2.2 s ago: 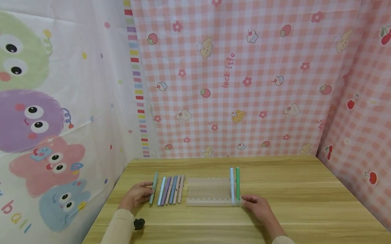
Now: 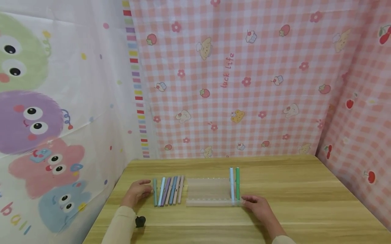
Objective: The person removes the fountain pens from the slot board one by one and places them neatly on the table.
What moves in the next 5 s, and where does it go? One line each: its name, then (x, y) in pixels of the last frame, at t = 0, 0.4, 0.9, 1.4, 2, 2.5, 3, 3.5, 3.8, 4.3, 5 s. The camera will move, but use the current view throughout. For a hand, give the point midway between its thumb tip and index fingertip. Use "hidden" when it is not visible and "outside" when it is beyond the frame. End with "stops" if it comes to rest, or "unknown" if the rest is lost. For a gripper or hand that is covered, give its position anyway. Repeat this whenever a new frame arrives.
left hand: (153, 182) (155, 181) (154, 178) (164, 170) (189, 173) (211, 182) (224, 186) (228, 184) stops

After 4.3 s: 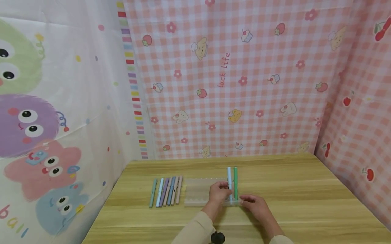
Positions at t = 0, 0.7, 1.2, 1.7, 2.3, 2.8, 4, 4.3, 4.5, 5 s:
light blue fountain pen: (230, 184) (230, 183) (227, 178) (212, 165) (184, 156) (171, 160) (145, 181) (145, 185) (144, 187) (145, 190)
left hand: (229, 185) (229, 184) (226, 178) (212, 165) (186, 157) (172, 160) (148, 181) (147, 185) (147, 186) (148, 189)

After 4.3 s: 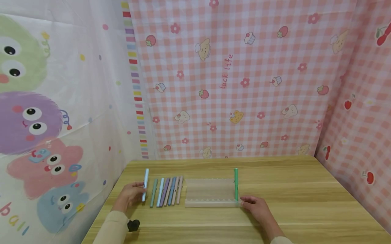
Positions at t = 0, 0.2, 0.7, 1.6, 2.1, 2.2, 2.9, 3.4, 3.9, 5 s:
light blue fountain pen: (145, 185) (145, 187) (146, 190) (149, 192) stops
left hand: (148, 185) (147, 186) (148, 189) (149, 188) (151, 184) (151, 182) (149, 179) (148, 178) (157, 173) (201, 177)

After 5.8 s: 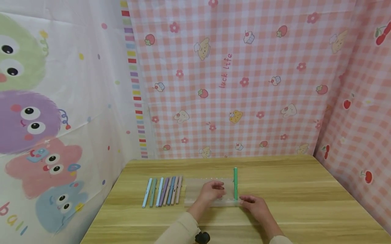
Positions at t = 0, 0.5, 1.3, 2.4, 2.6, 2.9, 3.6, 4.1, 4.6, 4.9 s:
bright green fountain pen: (236, 184) (236, 184) (236, 184) (234, 174) (228, 167) (217, 160) (188, 154) (178, 155) (162, 161) (154, 164)
left hand: (223, 185) (230, 187) (234, 186) (233, 174) (228, 168) (216, 161) (189, 154) (179, 156) (163, 159) (156, 164)

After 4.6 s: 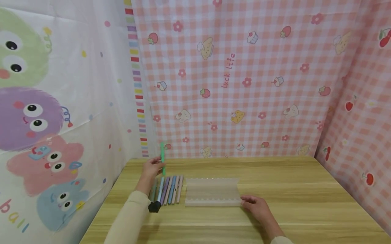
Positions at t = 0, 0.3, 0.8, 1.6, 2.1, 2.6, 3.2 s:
bright green fountain pen: (163, 160) (155, 163) (143, 175) (139, 185) (141, 189) (141, 190) (144, 192)
left hand: (165, 158) (157, 164) (145, 174) (141, 185) (142, 187) stops

